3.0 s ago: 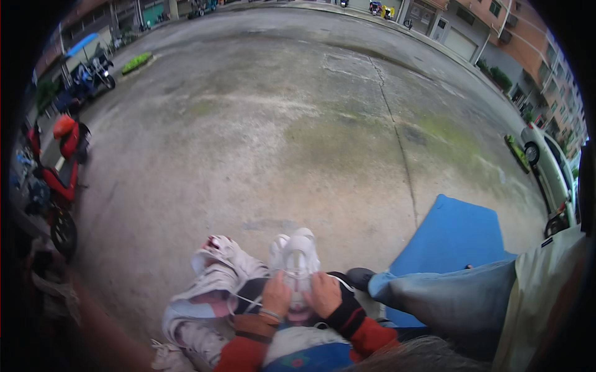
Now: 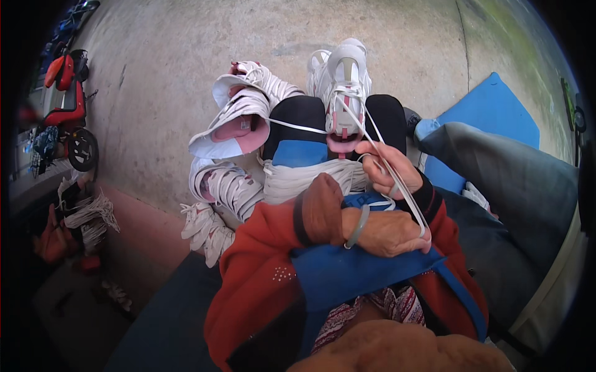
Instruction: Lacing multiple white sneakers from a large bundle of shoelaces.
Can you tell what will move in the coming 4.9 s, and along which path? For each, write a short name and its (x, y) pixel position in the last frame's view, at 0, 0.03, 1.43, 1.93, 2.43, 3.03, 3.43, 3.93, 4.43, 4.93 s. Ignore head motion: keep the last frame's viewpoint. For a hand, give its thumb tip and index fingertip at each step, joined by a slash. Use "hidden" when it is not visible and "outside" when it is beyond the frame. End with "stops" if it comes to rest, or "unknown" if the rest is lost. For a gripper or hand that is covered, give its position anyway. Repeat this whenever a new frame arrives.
white shoelace: (365, 132) (365, 135) (351, 118) (345, 120) (351, 128) (360, 135) (349, 134) (331, 101) (343, 97) (346, 100)
left hand: (424, 241)/(422, 245) (425, 242)/(423, 245) (345, 143)/(346, 161) (353, 152)/(346, 170) (343, 170)/(335, 186) (362, 178)/(345, 198) (383, 178)/(366, 199) (167, 150)/(172, 152) (123, 178)/(128, 171) (326, 104)/(325, 98)
right hand: (389, 140)/(371, 152) (384, 141)/(367, 151) (368, 102)/(367, 93) (358, 98)/(358, 92) (361, 90)/(365, 91) (366, 89)/(371, 93) (358, 121)/(337, 128) (424, 98)/(421, 100) (429, 102)/(428, 104) (373, 108)/(370, 103)

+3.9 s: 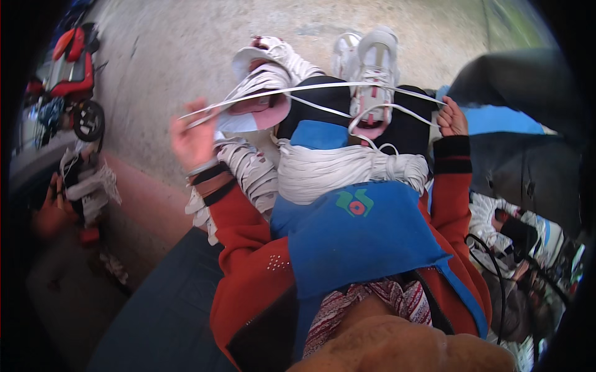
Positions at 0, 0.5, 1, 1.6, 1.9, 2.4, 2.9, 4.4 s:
white shoelace: (359, 85) (372, 83) (372, 85) (371, 83) (368, 84) (369, 85) (372, 86) (374, 84)
left hand: (177, 119)/(183, 121) (128, 148)/(133, 140) (351, 87)/(350, 81) (347, 93)/(346, 87) (346, 93)/(342, 90) (352, 93)/(352, 88) (354, 79)/(349, 79) (358, 81)/(353, 76)
right hand: (447, 96)/(444, 97) (451, 101)/(449, 102) (398, 98)/(396, 92) (398, 125)/(396, 119) (417, 122)/(417, 118) (412, 123)/(409, 117) (405, 119)/(408, 118) (390, 89)/(394, 93)

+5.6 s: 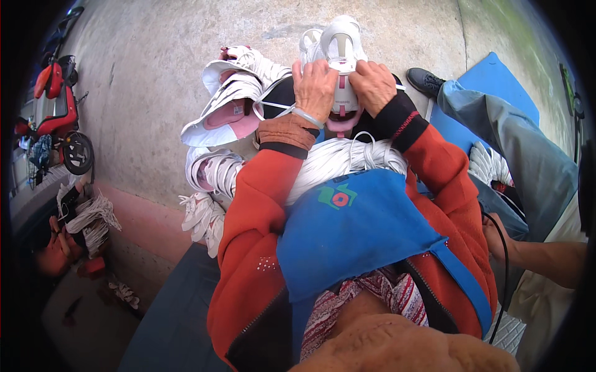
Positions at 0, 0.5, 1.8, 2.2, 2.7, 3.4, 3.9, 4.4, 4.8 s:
white shoelace: (343, 71) (341, 73) (339, 85) (340, 95) (344, 91) (345, 106) (338, 82) stops
left hand: (332, 76)/(335, 72) (369, 124)/(360, 110) (335, 88)/(348, 95) (330, 111)/(330, 104) (331, 116)/(324, 100) (363, 147)/(362, 164) (196, 124)/(200, 126) (140, 159)/(142, 144) (315, 109)/(315, 97)
right hand: (356, 81)/(360, 81) (374, 73)/(365, 82) (322, 144)/(324, 147) (370, 107)/(361, 108) (364, 95)/(356, 100) (353, 95)/(335, 100) (409, 79)/(405, 84) (383, 112)/(378, 102) (403, 99)/(403, 97)

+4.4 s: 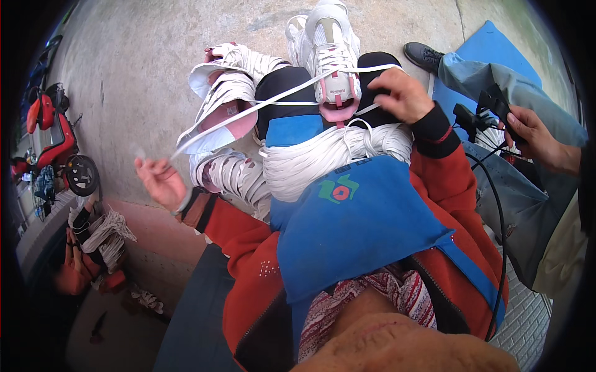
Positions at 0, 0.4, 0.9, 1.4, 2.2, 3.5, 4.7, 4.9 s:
left hand: (141, 177)/(140, 161) (310, 100)/(310, 87) (298, 102)/(303, 103) (312, 99)/(320, 103) (313, 91)/(309, 87) (314, 64)/(315, 63) (324, 77)/(326, 68) (324, 72)/(327, 68)
right hand: (382, 95)/(376, 86) (402, 79)/(402, 77) (385, 85)/(385, 82) (374, 84)/(374, 81) (365, 75)/(367, 74) (357, 64)/(365, 65) (356, 80)/(353, 70) (350, 74)/(350, 69)

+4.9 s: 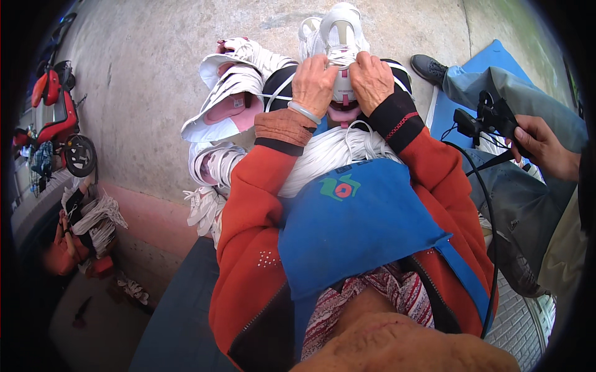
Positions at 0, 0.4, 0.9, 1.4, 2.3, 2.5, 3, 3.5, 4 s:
white shoelace: (343, 65) (349, 70) (349, 69) (344, 66) (346, 65) (345, 65) (341, 68) (351, 77) (340, 74)
left hand: (333, 71)/(336, 68) (351, 92)/(350, 86) (342, 80)/(345, 72) (334, 78)/(331, 75) (341, 71)/(338, 66) (343, 73)/(337, 67) (362, 87)/(367, 99) (391, 139)/(387, 138) (330, 80)/(336, 88)
right hand: (358, 76)/(358, 72) (348, 133)/(348, 132) (357, 93)/(354, 87) (358, 80)/(355, 74) (355, 79)/(355, 71) (353, 78)/(358, 75) (374, 96)/(375, 94) (379, 77)/(372, 71) (356, 77)/(352, 71)

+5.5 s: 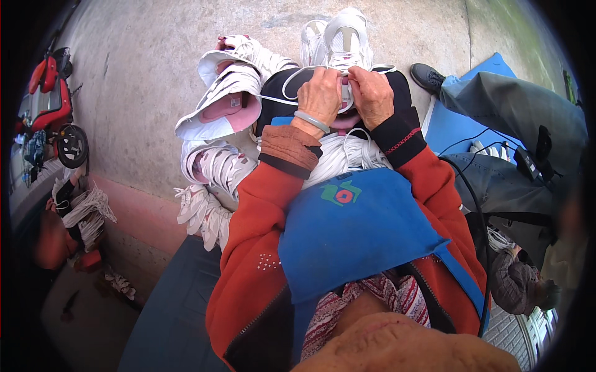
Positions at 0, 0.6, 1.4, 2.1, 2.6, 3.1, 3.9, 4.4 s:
white shoelace: (344, 73) (342, 84) (344, 77) (344, 79) (345, 81) (353, 83) (343, 75) (344, 75)
left hand: (341, 78)/(338, 75) (324, 85)/(322, 84) (319, 69)/(325, 86) (130, 132)/(138, 124) (327, 83)/(323, 72) (327, 83)/(323, 79) (334, 90)/(328, 90) (340, 79)/(338, 74)
right hand: (355, 80)/(352, 71) (362, 93)/(357, 79) (362, 96)/(361, 100) (460, 82)/(455, 83) (366, 91)/(368, 86) (402, 102)/(402, 107) (354, 81)/(351, 75) (349, 75)/(351, 73)

